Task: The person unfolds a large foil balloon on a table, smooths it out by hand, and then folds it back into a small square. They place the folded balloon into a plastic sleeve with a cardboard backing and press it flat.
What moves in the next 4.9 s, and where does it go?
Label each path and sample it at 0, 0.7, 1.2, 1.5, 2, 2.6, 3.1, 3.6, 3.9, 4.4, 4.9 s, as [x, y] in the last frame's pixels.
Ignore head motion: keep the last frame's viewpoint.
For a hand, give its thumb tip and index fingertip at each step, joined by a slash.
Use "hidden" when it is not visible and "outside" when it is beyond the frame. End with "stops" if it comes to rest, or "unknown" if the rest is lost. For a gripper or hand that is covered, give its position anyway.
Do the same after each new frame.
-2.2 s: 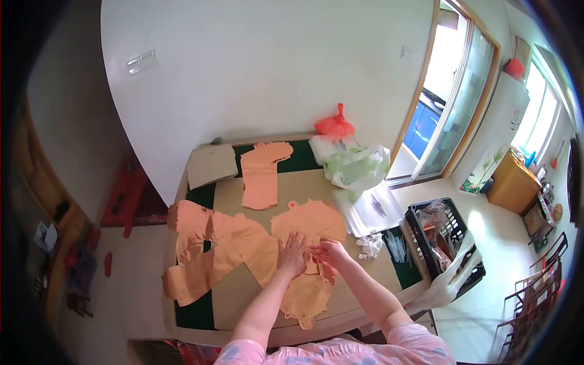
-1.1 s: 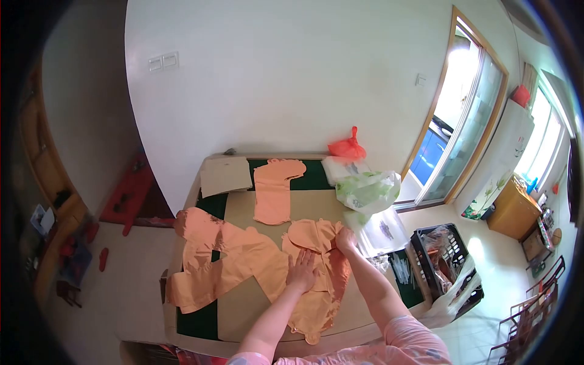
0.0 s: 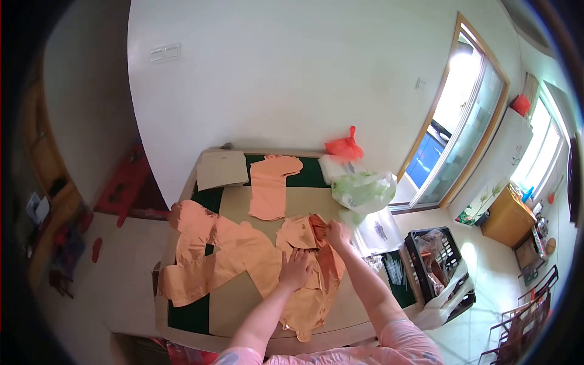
left hand: [310, 266]/[305, 251] [312, 265]/[306, 249] [312, 265]/[306, 249] [311, 266]/[305, 250] [307, 250]/[309, 237] [308, 244]/[310, 233] [308, 258]/[305, 245] unknown
right hand: [326, 227]/[325, 226] [315, 260]/[312, 246] [316, 259]/[314, 245] [312, 263]/[310, 248] [312, 264]/[309, 250] [311, 263]/[309, 250] [311, 262]/[310, 250] [332, 265]/[344, 258] [335, 261]/[343, 258] [334, 254]/[333, 249] [312, 273]/[310, 259]

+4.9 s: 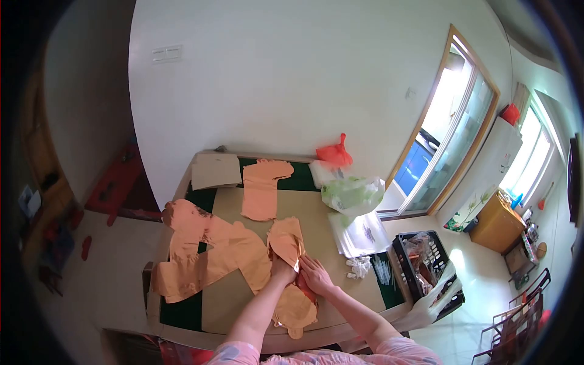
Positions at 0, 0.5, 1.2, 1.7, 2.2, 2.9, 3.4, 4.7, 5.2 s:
left hand: [298, 258]/[295, 246] [279, 246]/[275, 234] [299, 269]/[295, 257] [298, 270]/[295, 257] [296, 270]/[295, 257] [297, 270]/[295, 257] [241, 265]/[232, 258] [287, 264]/[288, 253] [288, 267]/[284, 252]
right hand: [302, 271]/[301, 258] [302, 272]/[300, 259] [300, 255]/[299, 245] [300, 233]/[298, 224] [324, 305]/[311, 295] [301, 267]/[297, 254] [299, 267]/[298, 255] [298, 267]/[297, 258] [301, 264]/[301, 252]

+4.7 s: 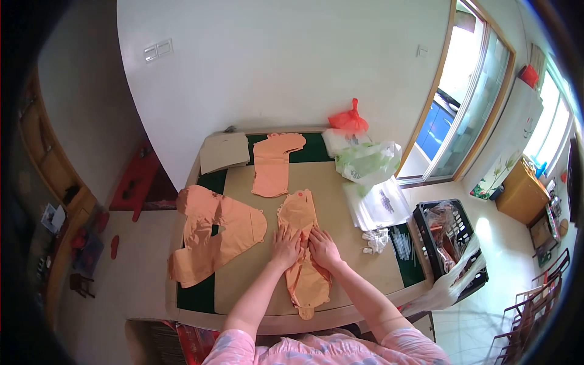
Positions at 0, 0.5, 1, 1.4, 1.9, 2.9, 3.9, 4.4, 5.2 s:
left hand: [299, 241]/[299, 229] [300, 244]/[296, 228] [290, 264]/[287, 248] [289, 297]/[287, 273] [289, 268]/[282, 247] [303, 255]/[302, 239] stops
right hand: [310, 244]/[309, 234] [311, 241]/[311, 228] [308, 245]/[307, 234] [308, 245]/[307, 234] [308, 245]/[306, 234] [333, 294]/[327, 287] [323, 257]/[318, 246] [339, 295]/[329, 286] [315, 249]/[311, 238]

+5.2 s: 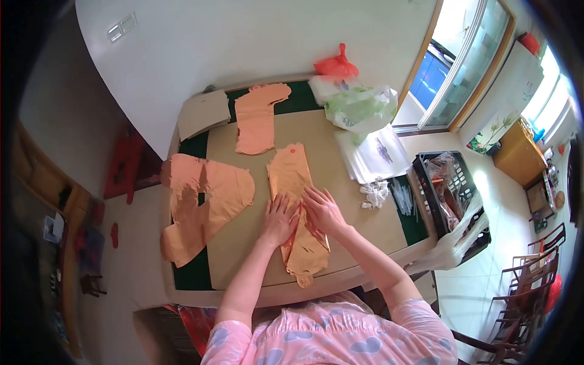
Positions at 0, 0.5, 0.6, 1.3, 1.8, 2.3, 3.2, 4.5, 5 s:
rose-gold foil balloon: [297, 214] [296, 214] [297, 214] [294, 208] [295, 202] [291, 184] [289, 190] [296, 231] [298, 234]
cardboard backing card: [203, 113] [203, 113] [203, 113] [203, 113] [204, 107] [293, 218] [298, 227] [296, 220] [296, 220]
left hand: [297, 217]/[297, 200] [291, 254]/[287, 228] [288, 265]/[283, 237] [209, 149]/[200, 132] [195, 129]/[196, 127] [287, 249]/[285, 231] [289, 240]/[282, 222] [286, 236]/[280, 218] [288, 215]/[284, 198]
right hand: [309, 208]/[304, 196] [304, 205]/[300, 193] [304, 204]/[300, 192] [311, 197]/[309, 184] [312, 196]/[309, 184] [319, 207]/[325, 186] [313, 188]/[315, 177] [298, 214]/[296, 200] [300, 220]/[298, 204]

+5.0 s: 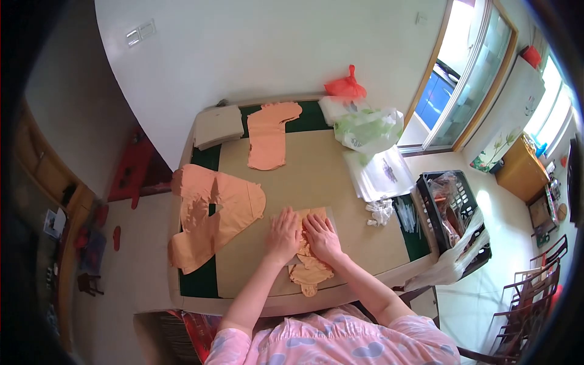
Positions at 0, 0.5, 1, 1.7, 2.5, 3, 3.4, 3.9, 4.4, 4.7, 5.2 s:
rose-gold foil balloon: [308, 246] [307, 245] [307, 244] [312, 240] [308, 218] [308, 218] [308, 218] [307, 217] [319, 213] [312, 213] [312, 210]
cardboard backing card: [307, 235] [307, 235] [307, 235] [329, 233] [357, 270] [326, 260] [319, 259] [318, 260] [320, 259] [319, 259] [314, 259]
right hand: [308, 234]/[307, 219] [325, 227]/[330, 224] [329, 251]/[333, 250] [331, 215]/[332, 211] [382, 253]/[382, 250] [353, 245]/[354, 241] [313, 257]/[309, 241] [312, 258]/[309, 244] [313, 258]/[310, 244] [312, 258]/[308, 244] [308, 257]/[304, 242]

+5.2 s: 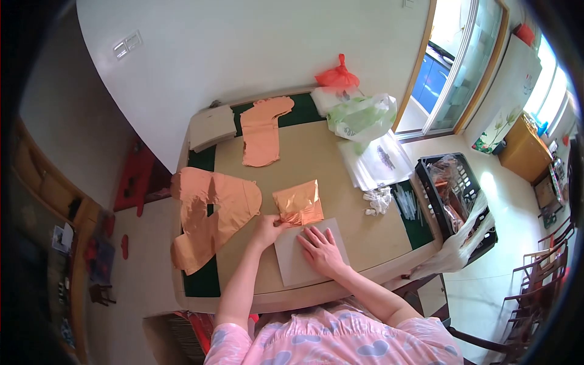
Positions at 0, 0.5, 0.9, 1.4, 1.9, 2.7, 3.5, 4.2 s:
rose-gold foil balloon: [298, 203] [302, 240] [297, 241] [287, 249] [293, 251] [299, 253] [302, 250] [307, 242]
left hand: [288, 225]/[284, 222] [285, 241]/[288, 235] [284, 241]/[288, 235] [281, 248]/[279, 237] [279, 244]/[275, 232] [283, 235]/[276, 233] [280, 228]/[277, 219] [301, 246]/[298, 228]
right hand: [306, 251]/[301, 236] [306, 254]/[303, 239] [346, 222]/[340, 216] [300, 238]/[297, 223] [304, 245]/[299, 229] [304, 245]/[301, 228] [303, 250]/[295, 236] [331, 219]/[330, 216]

